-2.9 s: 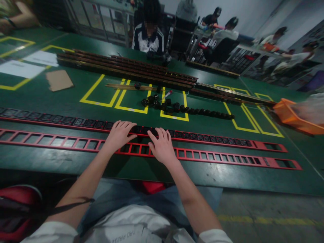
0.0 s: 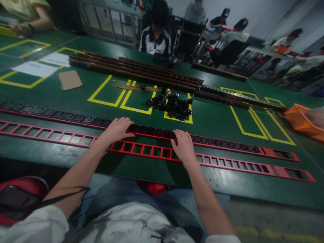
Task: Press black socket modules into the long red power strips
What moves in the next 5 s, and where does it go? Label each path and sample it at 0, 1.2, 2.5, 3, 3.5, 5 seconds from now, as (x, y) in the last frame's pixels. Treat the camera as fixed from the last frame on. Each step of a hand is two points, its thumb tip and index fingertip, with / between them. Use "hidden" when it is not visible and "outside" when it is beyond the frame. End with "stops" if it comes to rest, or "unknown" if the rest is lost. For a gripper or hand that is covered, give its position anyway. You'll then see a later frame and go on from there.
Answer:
long red power strip filled with black sockets: (144, 130) (153, 131) (156, 131) (153, 132) (153, 132) (167, 133)
left hand: (133, 134)/(133, 126) (139, 133)/(138, 124) (138, 133)/(137, 124) (138, 133)/(137, 123) (139, 133)/(137, 123) (142, 134)/(140, 125)
right hand: (172, 140)/(171, 132) (160, 143)/(160, 130) (152, 141)/(155, 127) (150, 141)/(153, 128) (151, 140)/(152, 129) (160, 142)/(164, 131)

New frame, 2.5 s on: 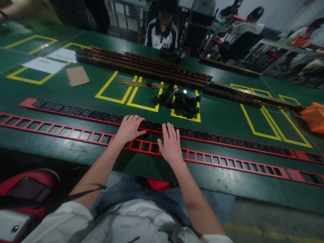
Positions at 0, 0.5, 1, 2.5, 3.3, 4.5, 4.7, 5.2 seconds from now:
long red power strip filled with black sockets: (165, 129) (162, 129) (162, 129) (175, 131) (181, 131) stops
right hand: (160, 139)/(162, 125) (157, 138)/(160, 125) (158, 138)/(159, 126) (168, 140)/(171, 129) (168, 140)/(168, 127) (159, 138)/(159, 126) stops

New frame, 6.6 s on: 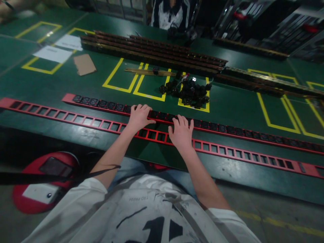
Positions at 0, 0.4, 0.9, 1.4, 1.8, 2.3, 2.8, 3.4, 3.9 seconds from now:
long red power strip filled with black sockets: (195, 124) (201, 125) stops
left hand: (155, 121)/(152, 112) (157, 122)/(155, 112) (156, 121)/(155, 112) (156, 121)/(155, 112) (157, 122)/(155, 112) (149, 119)/(145, 110) stops
right hand: (171, 126)/(171, 119) (168, 128)/(169, 118) (167, 128)/(168, 116) (168, 128)/(168, 115) (168, 128)/(167, 117) (167, 127)/(167, 118) (159, 128)/(159, 115) stops

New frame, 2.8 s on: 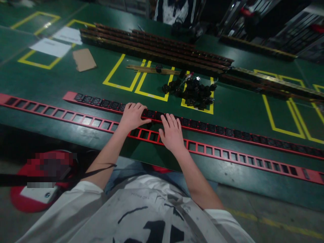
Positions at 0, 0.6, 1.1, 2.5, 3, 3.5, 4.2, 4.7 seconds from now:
long red power strip filled with black sockets: (205, 127) (205, 127) (205, 127) (227, 134) stops
right hand: (161, 129)/(162, 115) (161, 129)/(162, 115) (161, 129)/(161, 117) (174, 130)/(174, 119) (174, 130)/(173, 121) (164, 130)/(165, 118) (159, 129)/(159, 117) (156, 129)/(156, 116)

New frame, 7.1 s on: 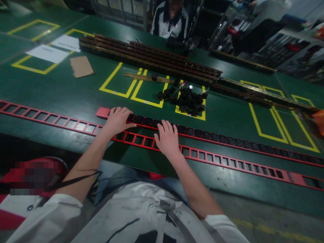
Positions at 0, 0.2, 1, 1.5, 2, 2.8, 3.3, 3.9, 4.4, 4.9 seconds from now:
left hand: (134, 124)/(132, 115) (137, 124)/(134, 115) (137, 124)/(134, 114) (138, 124)/(135, 114) (135, 120)/(137, 113) (133, 121)/(137, 114) (133, 120)/(135, 116) (121, 117)/(123, 112) (116, 116)/(119, 111) (115, 116)/(119, 110)
right hand: (155, 134)/(156, 124) (157, 134)/(158, 124) (152, 133)/(153, 123) (149, 133)/(150, 121) (149, 133)/(149, 121) (149, 133)/(149, 123) (149, 134)/(149, 123) (147, 124)/(147, 120) stops

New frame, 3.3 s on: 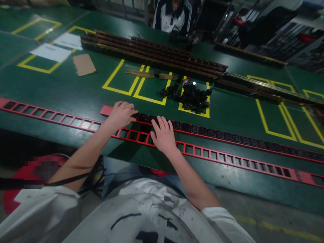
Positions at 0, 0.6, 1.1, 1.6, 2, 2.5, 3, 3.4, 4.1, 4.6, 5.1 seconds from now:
left hand: (136, 117)/(138, 114) (124, 115)/(126, 110) (119, 114)/(122, 108) (118, 114)/(122, 108) (116, 113)/(119, 108) (116, 114)/(121, 107) (120, 116)/(121, 107) stops
right hand: (152, 131)/(152, 120) (150, 121)/(150, 117) (150, 122)/(150, 116) (150, 121)/(150, 115) (150, 122)/(150, 116) (152, 131)/(153, 121) (149, 130)/(150, 118) (145, 129)/(145, 117) (138, 126)/(138, 116) (138, 126)/(137, 110) (137, 127)/(135, 114)

